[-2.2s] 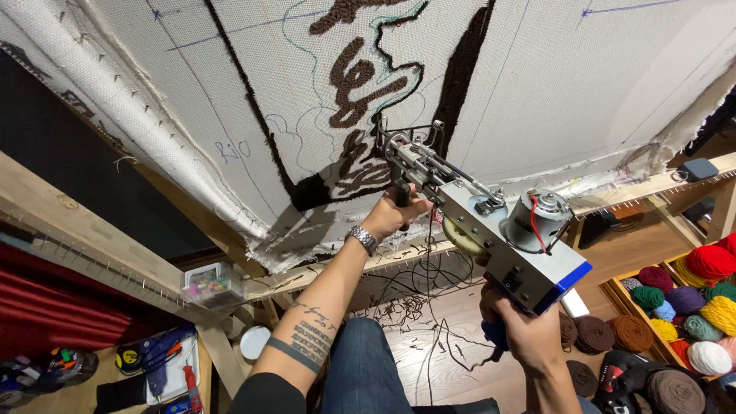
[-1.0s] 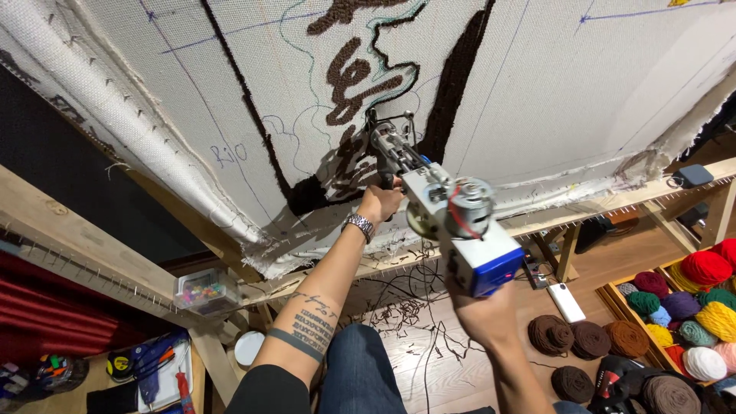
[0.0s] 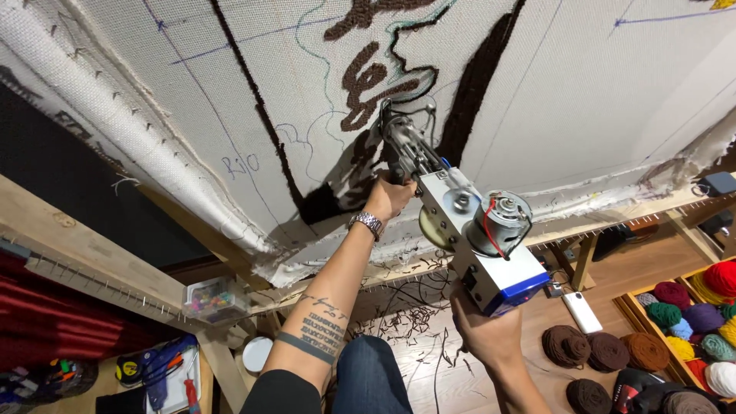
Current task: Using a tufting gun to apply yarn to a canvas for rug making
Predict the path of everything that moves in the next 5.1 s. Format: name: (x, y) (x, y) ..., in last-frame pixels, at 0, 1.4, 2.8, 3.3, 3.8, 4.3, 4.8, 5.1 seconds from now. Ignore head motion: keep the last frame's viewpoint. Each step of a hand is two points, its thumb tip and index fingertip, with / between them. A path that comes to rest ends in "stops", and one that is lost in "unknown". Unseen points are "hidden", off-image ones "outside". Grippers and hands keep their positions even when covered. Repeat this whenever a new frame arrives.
silver and blue tufting gun: (460, 213) (514, 274) (521, 252) (516, 249) (479, 225) (491, 223) (510, 242) (508, 241)
dark brown yarn strand: (421, 276) (454, 295) (454, 277) (448, 274) (446, 269) (455, 264) (460, 277) (463, 280)
left hand: (408, 186)/(404, 185) (447, 254)/(443, 242) (451, 222)/(443, 228) (450, 218)/(443, 223) (438, 202)/(433, 205) (433, 196)/(429, 203) (444, 213)/(432, 221) (446, 217)/(433, 216)
right hand: (450, 293)/(460, 279) (539, 358)/(542, 342) (534, 327)/(529, 309) (529, 319)/(517, 299) (510, 306)/(517, 296) (505, 294)/(503, 285) (530, 321)/(526, 314) (529, 321)/(530, 312)

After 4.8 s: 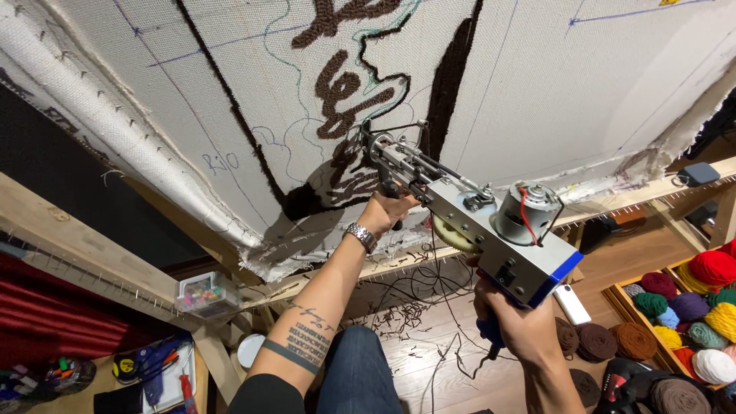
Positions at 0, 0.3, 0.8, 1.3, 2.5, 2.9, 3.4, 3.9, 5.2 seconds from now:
silver and blue tufting gun: (474, 221) (473, 220) (463, 213) (430, 203) (511, 233) (520, 245) (580, 278) (568, 278) (576, 283)
dark brown yarn strand: (435, 259) (437, 262) (434, 260) (415, 260) (456, 260) (475, 278) (503, 300) (520, 329) (520, 329)
left hand: (418, 199)/(407, 207) (420, 202)/(407, 202) (412, 197)/(404, 198) (392, 180)/(385, 185) (448, 211)/(443, 215) (461, 224)/(443, 220) (507, 250)/(499, 261) (404, 183)/(396, 183) (372, 147)/(374, 149)
right hand: (485, 288)/(484, 283) (486, 289)/(489, 282) (468, 279)/(479, 269) (426, 267)/(437, 247) (508, 304)/(504, 291) (529, 322)/(532, 308) (582, 354)/(588, 336) (567, 347)/(570, 335) (572, 356)/(573, 329)

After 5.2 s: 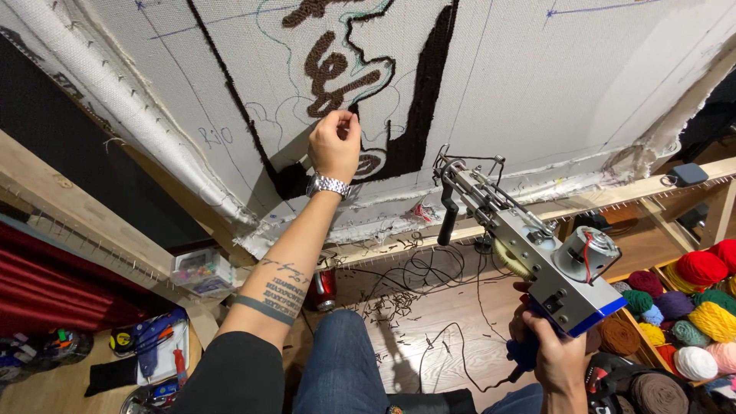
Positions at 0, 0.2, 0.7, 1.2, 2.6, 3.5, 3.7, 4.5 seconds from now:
silver and blue tufting gun: (532, 247) (531, 246) (526, 247) (531, 250) (518, 252) (465, 282) (468, 286) (454, 261)
left hand: (353, 119)/(355, 121) (371, 147)/(372, 149) (358, 118)/(355, 112) (348, 145)/(348, 142) (417, 236)/(406, 215) (421, 266)/(423, 276) (419, 270)/(422, 279) (397, 257)/(407, 266)
right hand: (525, 312)/(529, 290) (523, 311)/(531, 287) (521, 313)/(529, 288) (525, 312)/(530, 288) (524, 324)/(524, 299) (509, 351)/(515, 329) (512, 358)/(518, 339) (400, 306)/(405, 288)

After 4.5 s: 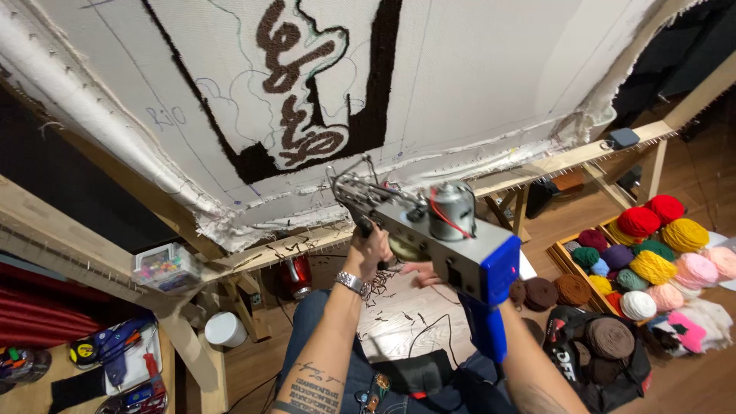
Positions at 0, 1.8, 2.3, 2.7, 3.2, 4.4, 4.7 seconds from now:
silver and blue tufting gun: (423, 228) (330, 237) (392, 225) (431, 228) (463, 236) stops
dark brown yarn strand: hidden hidden (387, 275) (387, 275) (382, 272) (370, 277) (362, 275)
left hand: (369, 230)/(379, 237) (299, 261)/(294, 263) (347, 240)/(335, 240) (382, 238)/(358, 237) (402, 233)/(386, 217) (401, 246)/(403, 244) (403, 251)/(400, 248)

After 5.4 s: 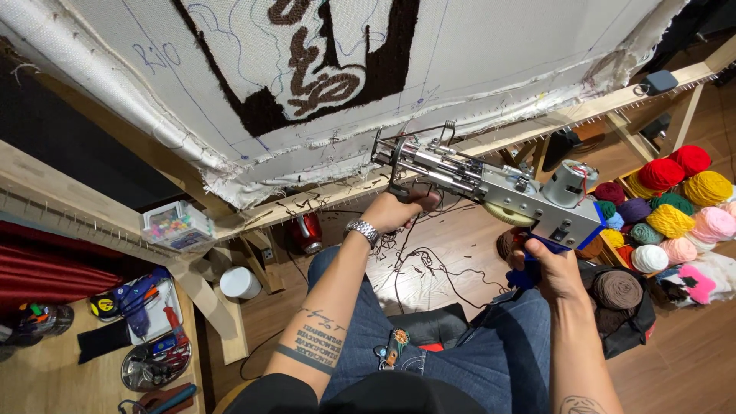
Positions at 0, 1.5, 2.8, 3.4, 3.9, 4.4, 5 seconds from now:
silver and blue tufting gun: (504, 192) (494, 183) (439, 143) (420, 144) (413, 141) (384, 128) (383, 129)
dark brown yarn strand: (408, 233) (391, 235) (363, 178) (360, 172) (360, 166) hidden hidden
left hand: (421, 207)/(422, 200) (414, 218)/(412, 207) (383, 141)/(383, 132) (372, 141)/(371, 134) (369, 137)/(369, 130) (339, 102)/(323, 121) (323, 93)/(307, 109)
right hand: (522, 245)/(529, 232) (516, 238)/(521, 228) (445, 198)/(451, 201) (425, 203)/(431, 200) (415, 194)/(425, 183) (375, 186)/(389, 160) (369, 185)/(390, 167)

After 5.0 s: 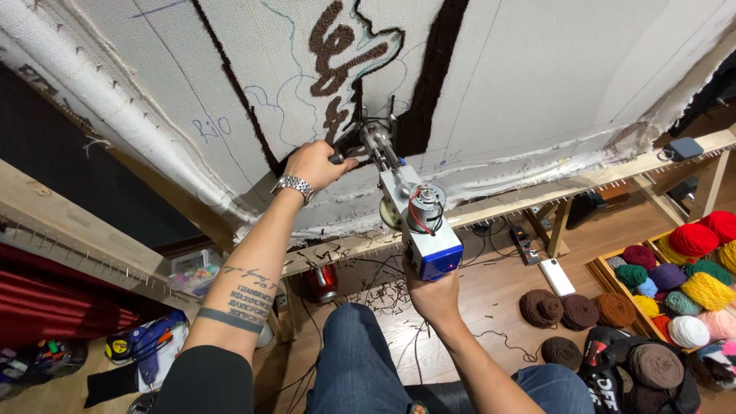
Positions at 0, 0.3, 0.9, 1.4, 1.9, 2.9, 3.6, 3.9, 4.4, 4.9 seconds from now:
silver and blue tufting gun: (407, 201) (409, 200) (409, 195) (411, 186) (408, 181) (427, 192) (485, 243) (523, 237) (499, 231) (472, 221)
dark brown yarn strand: hidden hidden hidden hidden hidden hidden (421, 255) (439, 260) (425, 257) (403, 248)
left hand: (351, 163)/(335, 177) (349, 158)/(331, 171) (346, 149)/(323, 161) (341, 141)/(321, 154) (337, 133)/(317, 145) (367, 146)/(338, 162) (434, 213)/(438, 215) (454, 223)/(457, 225) (439, 215)/(443, 222) (415, 218)/(413, 226)
right hand: (392, 257)/(413, 240) (391, 259)/(408, 245) (390, 249)/(413, 236) (390, 252)/(409, 238) (385, 246)/(406, 237) (424, 268)/(433, 253) (486, 314)/(503, 290) (511, 315)/(517, 301) (499, 304)/(504, 289) (478, 288)/(485, 277)

